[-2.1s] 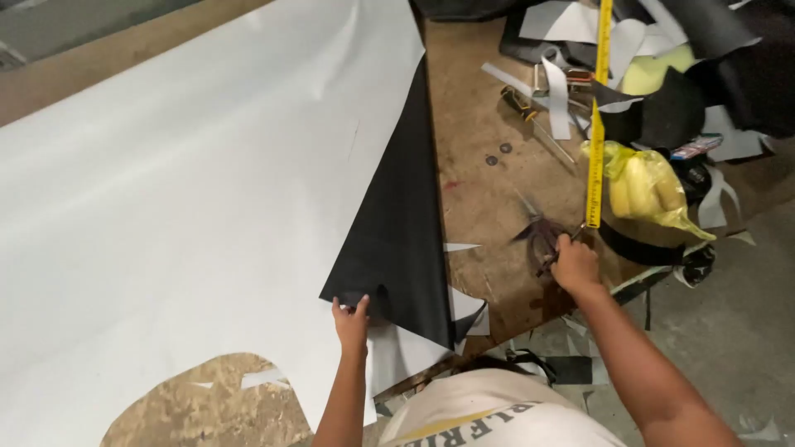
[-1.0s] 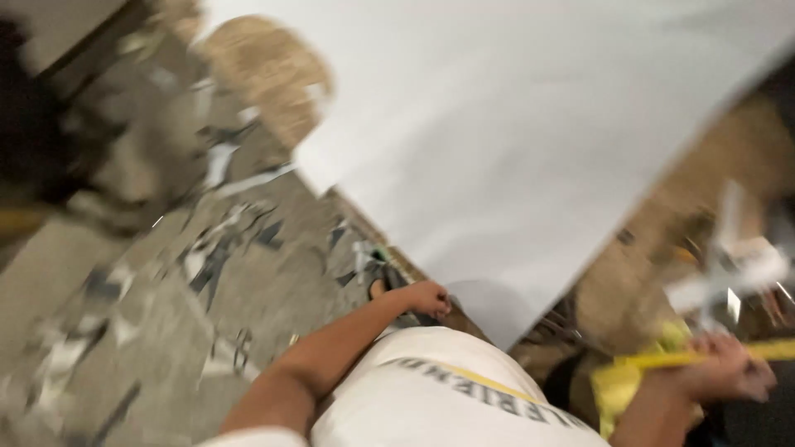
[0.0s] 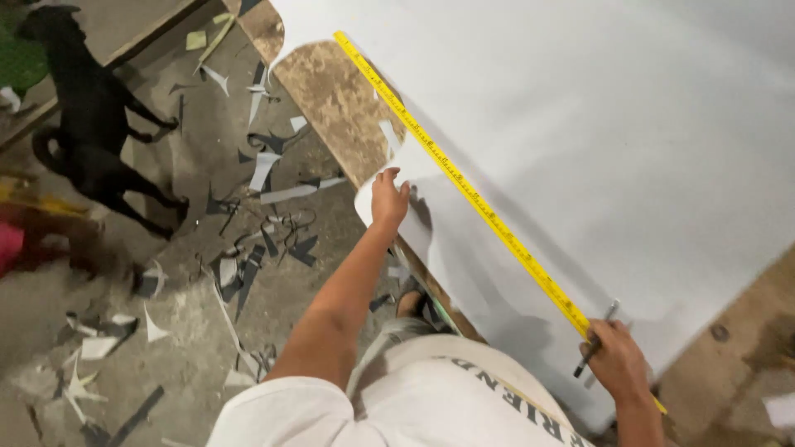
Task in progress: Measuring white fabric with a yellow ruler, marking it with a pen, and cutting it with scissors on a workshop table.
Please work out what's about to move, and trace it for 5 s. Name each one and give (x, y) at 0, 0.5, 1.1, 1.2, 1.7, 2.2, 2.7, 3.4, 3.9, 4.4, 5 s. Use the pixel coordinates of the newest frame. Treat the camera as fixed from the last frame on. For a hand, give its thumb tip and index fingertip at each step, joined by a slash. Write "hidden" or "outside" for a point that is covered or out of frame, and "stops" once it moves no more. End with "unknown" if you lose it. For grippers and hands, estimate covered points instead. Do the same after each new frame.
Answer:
large white fabric sheet with black reverse: (571, 137) (523, 81) (533, 59) stops
long yellow ruler: (487, 214) (470, 170) (474, 174) (470, 171) (471, 154) (465, 163) (471, 157) (468, 148) (472, 162) (478, 161) (597, 155)
pen: (596, 339) (625, 335) (632, 344) (631, 350) (637, 345) (635, 354) (545, 180) (454, 115) (693, 382) (574, 244) (656, 326)
left hand: (406, 181)/(399, 170) (428, 128)/(412, 104) (437, 132)/(414, 113) (437, 136)/(414, 117) (441, 139)/(412, 112) (441, 145)/(411, 117) (441, 151)/(413, 118) (444, 154)/(414, 122) (442, 146)/(412, 121) (424, 131)/(411, 111) (438, 139)/(411, 116)
right hand: (589, 348)/(590, 337) (615, 350)/(617, 334) (616, 358)/(627, 341) (614, 363)/(627, 344) (615, 358)/(623, 359) (618, 375)/(629, 371) (530, 200)/(537, 194) (440, 129)/(440, 134) (680, 390)/(681, 394) (535, 272)/(547, 265) (587, 332)/(610, 333)

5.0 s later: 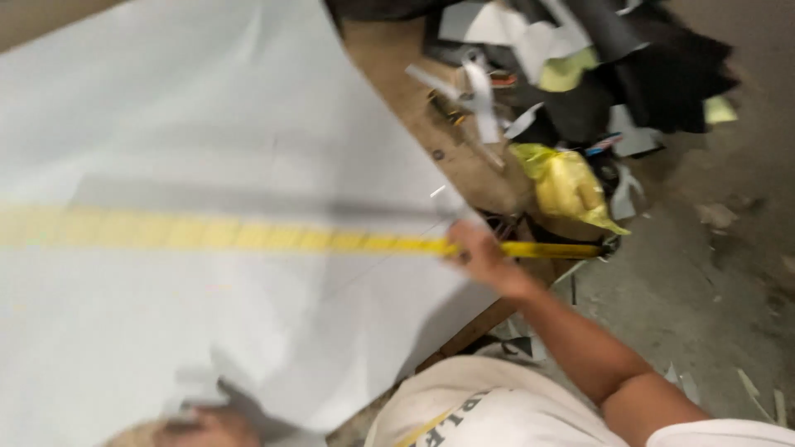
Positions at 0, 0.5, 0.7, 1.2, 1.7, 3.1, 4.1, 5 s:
large white fabric sheet with black reverse: (199, 199) (199, 199) (199, 199) (305, 216) (303, 229) (336, 227) (335, 232) (330, 233)
long yellow ruler: (286, 237) (533, 86) (530, 67) (568, 101) stops
pen: (448, 220) (599, 118) (584, 120) (547, 125) (513, 130) stops
scissors with maroon handles: (501, 226) (501, 226) (501, 226) (501, 226) (509, 248) (519, 196) (489, 222) (435, 271)
left hand: (218, 382)/(174, 413) (448, 304)/(440, 282) (518, 258)/(510, 230) (471, 258)/(463, 244) (478, 257)/(464, 243) (486, 248)/(477, 234) (496, 252)/(494, 247) (518, 303)/(519, 302)
right hand: (444, 256)/(446, 240) (567, 136)/(582, 129) (550, 130)/(555, 108) (497, 226)/(480, 212) (528, 246)/(527, 257) (516, 207)/(510, 210) (478, 239)/(479, 230) (425, 291)/(425, 270)

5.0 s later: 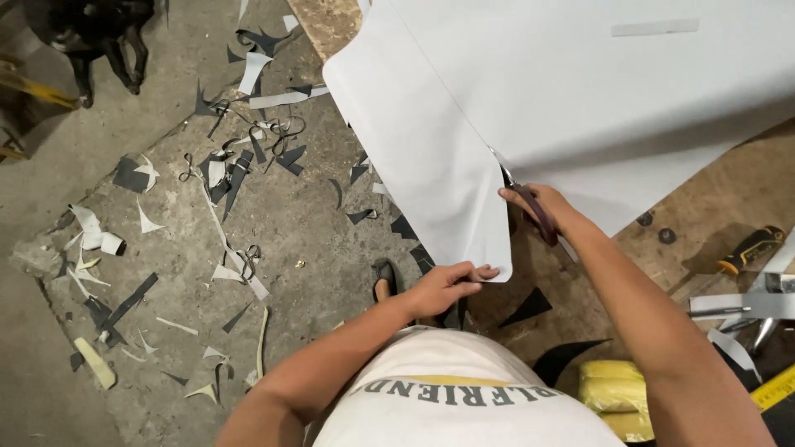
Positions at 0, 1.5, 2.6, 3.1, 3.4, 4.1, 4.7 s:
large white fabric sheet with black reverse: (559, 87) hidden outside stops
scissors with maroon handles: (519, 192) (406, 25) outside outside outside outside outside
white and black fabric strip: hidden hidden (189, 76) outside outside outside outside
right hand: (492, 193)/(511, 206) (386, 21)/(406, 45) outside/(386, 14) outside/(371, 13) outside/(360, 0) outside outside

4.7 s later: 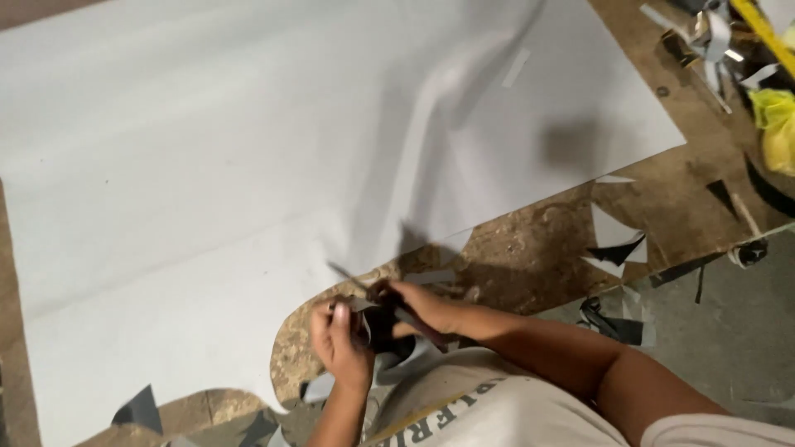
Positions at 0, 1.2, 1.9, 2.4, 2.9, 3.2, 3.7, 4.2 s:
long yellow ruler: (761, 30) (761, 30) (738, 26) (726, 29) (597, 103) (505, 155) (318, 262) (265, 292)
pen: hidden (704, 78) hidden hidden hidden hidden (436, 242) (410, 262)
scissors with maroon handles: (389, 304) (667, 175) (667, 175) (667, 175) (667, 175) (667, 175) hidden hidden
white and black fabric strip: (385, 333) (712, 167) stops
left hand: (335, 313)/(345, 317) (575, 216)/(572, 215) (580, 241)/(575, 235) (568, 249)/(563, 244) (525, 243)/(514, 241) (398, 267)/(387, 261) (203, 311)/(167, 323) (181, 320)/(150, 316)
right hand: (385, 334)/(370, 295) (695, 91)/(701, 99) (749, 88)/(789, 80) (760, 108)/(779, 100) unknown

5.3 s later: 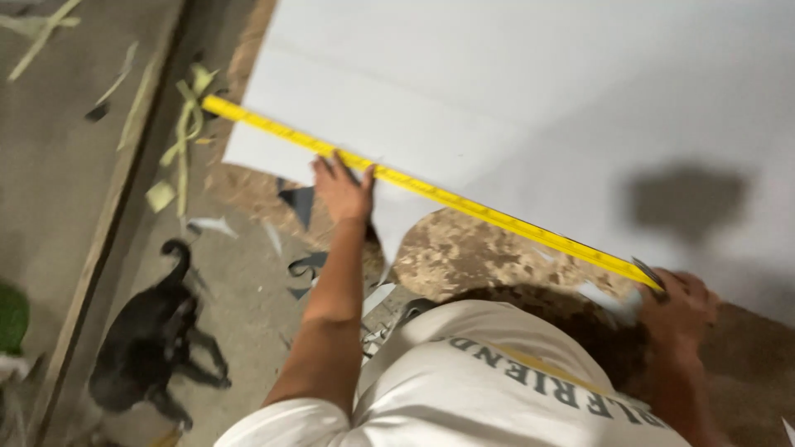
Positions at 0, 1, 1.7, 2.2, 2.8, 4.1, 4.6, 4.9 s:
long yellow ruler: (441, 196) (413, 188) (409, 188) (446, 204) (421, 198) (449, 203) (585, 187) (779, 194)
pen: (650, 274) (635, 276) (658, 255) (565, 194) (365, 108) (567, 239) (732, 312) outside
left hand: (372, 166)/(331, 151) (382, 167)/(333, 148) (385, 168)/(336, 151) (374, 174)/(332, 157) (374, 177)/(333, 164) (366, 167)/(333, 156) outside unknown
right hand: (642, 284)/(651, 269) (624, 278)/(643, 264) (626, 270)/(650, 253) (562, 208)/(567, 177) (338, 97)/(334, 101) (556, 258)/(556, 250) (682, 310)/(706, 312) outside

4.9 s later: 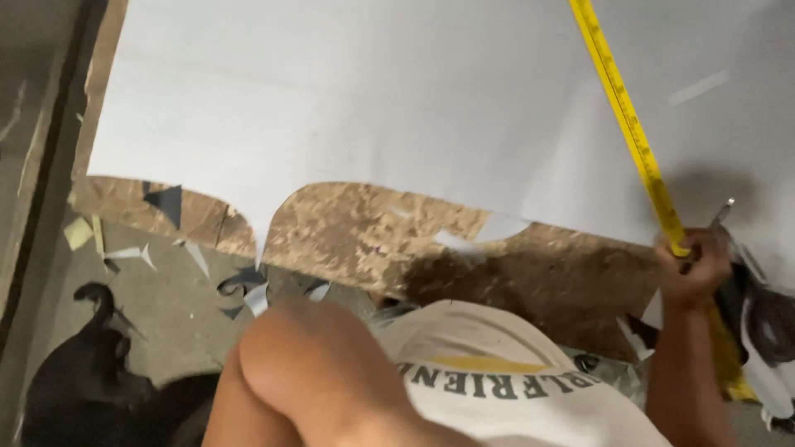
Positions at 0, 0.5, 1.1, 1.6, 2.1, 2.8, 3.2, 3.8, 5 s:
large white fabric sheet with black reverse: (447, 93) (447, 93) (447, 93) (447, 93) (447, 93) (436, 81) (422, 85) (416, 78) (393, 74)
long yellow ruler: (634, 137) (609, 109) (577, 77) stops
pen: (709, 232) (751, 151) (546, 182) stops
scissors with maroon handles: (760, 313) (760, 313) (760, 313) outside (769, 307) (476, 203) (423, 177) (420, 176) (381, 168)
right hand: (668, 236)/(683, 245) (724, 169)/(725, 152) (723, 291)/(739, 269) (716, 307)/(744, 281) (744, 314)/(771, 297) (483, 222)/(484, 225) (435, 199)/(448, 206) (436, 200)/(444, 207) (403, 191)/(414, 197)

